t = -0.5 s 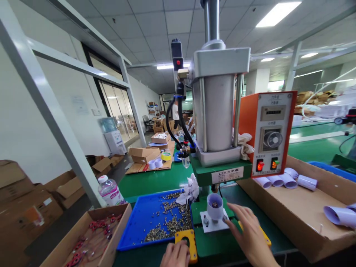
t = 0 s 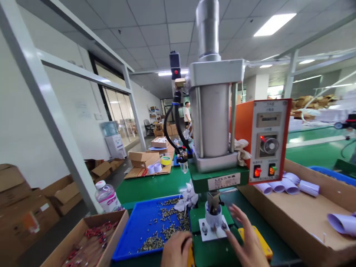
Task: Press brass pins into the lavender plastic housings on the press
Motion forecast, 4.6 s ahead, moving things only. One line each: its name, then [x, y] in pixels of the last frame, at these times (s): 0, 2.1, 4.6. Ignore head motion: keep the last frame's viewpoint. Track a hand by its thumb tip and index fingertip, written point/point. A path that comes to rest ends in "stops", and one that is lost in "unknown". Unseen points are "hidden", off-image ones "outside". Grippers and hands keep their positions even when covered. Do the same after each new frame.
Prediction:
lavender plastic housing: [342, 224] [342, 224] [305, 190]
right hand: [229, 229]/[232, 209] [255, 240]/[249, 230] [300, 197]/[296, 183]

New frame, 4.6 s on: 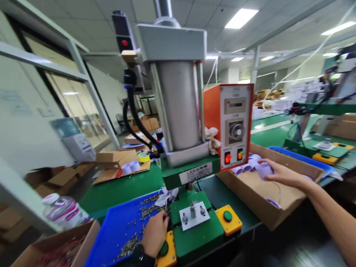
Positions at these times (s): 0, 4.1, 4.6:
lavender plastic housing: [264, 171] hidden [191, 207]

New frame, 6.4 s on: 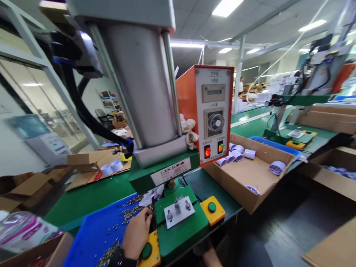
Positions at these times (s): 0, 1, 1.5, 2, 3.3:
lavender plastic housing: [277, 168] [255, 166] [243, 166] [181, 196] [183, 202]
left hand: [151, 214]/[154, 217] [150, 214]/[154, 219] [152, 222]/[156, 220] [151, 223]/[156, 220] unknown

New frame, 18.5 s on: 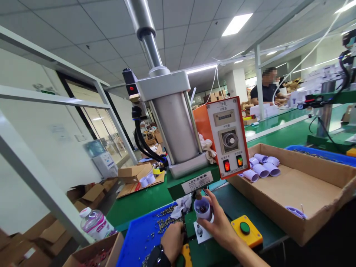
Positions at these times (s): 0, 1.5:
right hand: [202, 223]/[204, 191] [263, 173]/[268, 173]

